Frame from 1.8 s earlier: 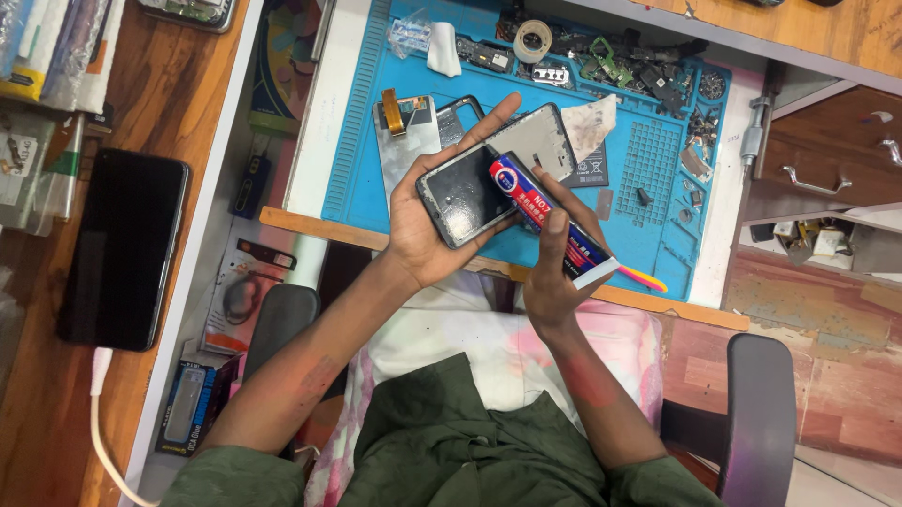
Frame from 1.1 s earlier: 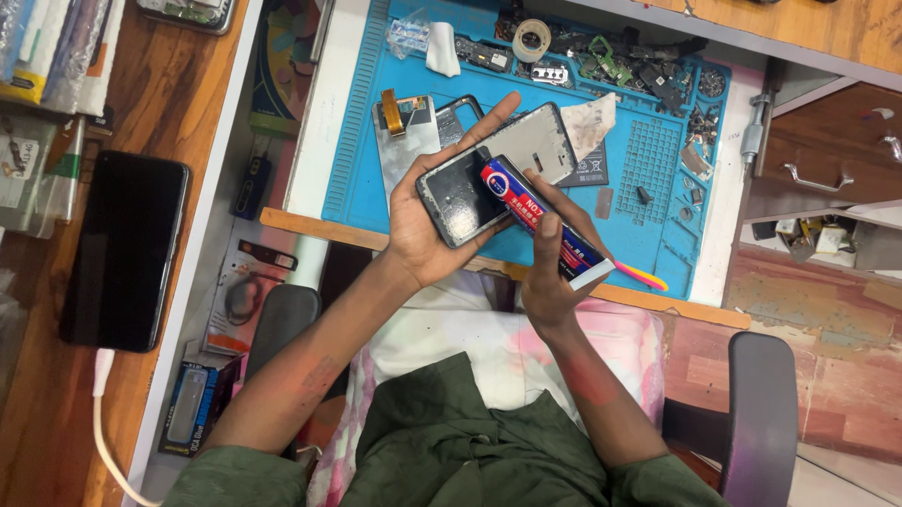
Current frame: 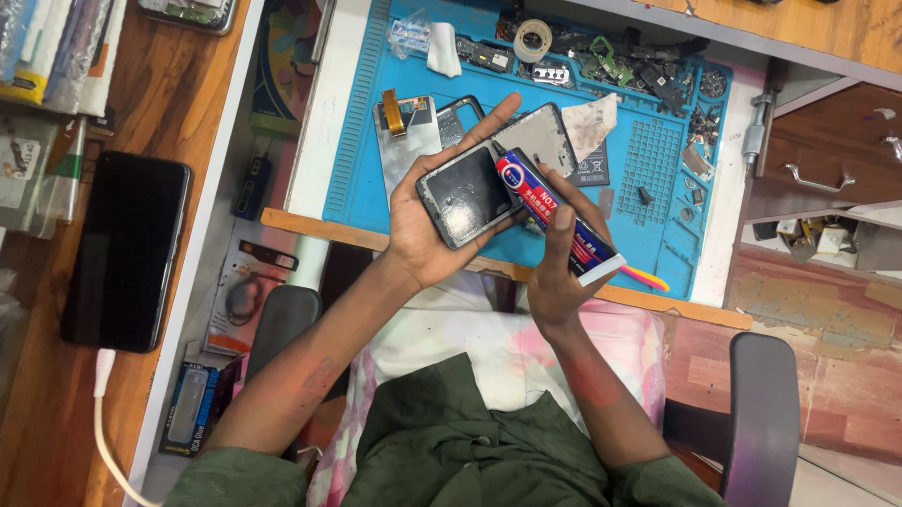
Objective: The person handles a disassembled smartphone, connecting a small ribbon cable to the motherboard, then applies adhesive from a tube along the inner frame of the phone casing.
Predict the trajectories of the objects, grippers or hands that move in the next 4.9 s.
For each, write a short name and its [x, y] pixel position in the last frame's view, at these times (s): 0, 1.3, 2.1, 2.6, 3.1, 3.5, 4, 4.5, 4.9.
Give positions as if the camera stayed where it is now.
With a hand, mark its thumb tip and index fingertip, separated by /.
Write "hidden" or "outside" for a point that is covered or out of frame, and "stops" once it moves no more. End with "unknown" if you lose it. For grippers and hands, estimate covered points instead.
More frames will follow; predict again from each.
grey and black smartphone frame: [495, 175] [495, 175] [496, 175] [497, 176] [497, 176] [497, 176] [498, 183] [481, 192] [484, 192]
red and blue adhesive tube: [558, 215] [558, 216] [566, 211] [567, 212] [567, 212] [567, 212] [607, 205] [586, 224] [569, 226]
left hand: [444, 143]/[512, 97] [446, 146]/[512, 99] [450, 145]/[513, 99] [447, 148]/[515, 99] [450, 145]/[515, 102] [450, 146]/[515, 99] [451, 160]/[519, 103] [437, 127]/[524, 116] [457, 140]/[532, 114]
right hand: [563, 209]/[555, 178] [563, 210]/[554, 180] [573, 206]/[564, 175] [572, 208]/[566, 175] [573, 207]/[567, 175] [572, 208]/[565, 175] [628, 205]/[611, 169] [593, 221]/[586, 185] [550, 212]/[563, 181]

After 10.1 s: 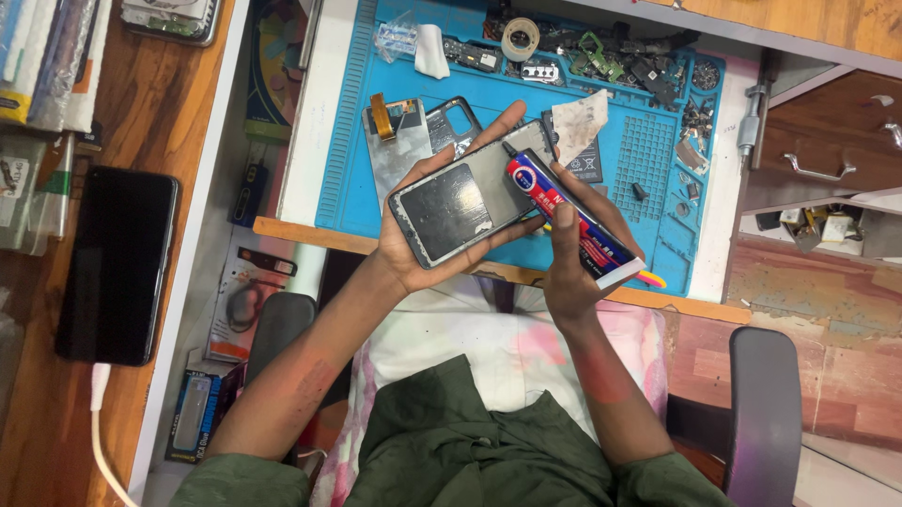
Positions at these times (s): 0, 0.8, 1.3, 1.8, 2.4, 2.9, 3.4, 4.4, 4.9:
red and blue adhesive tube: [574, 218] [574, 218] [582, 214] [576, 217] [587, 212] [582, 215] [587, 212] [594, 211] [594, 211]
right hand: [562, 206]/[569, 177] [562, 205]/[568, 176] [572, 200]/[578, 174] [565, 204]/[572, 177] [579, 199]/[585, 173] [572, 202]/[578, 175] [579, 199]/[585, 173] [587, 198]/[593, 172] [586, 197]/[590, 172]

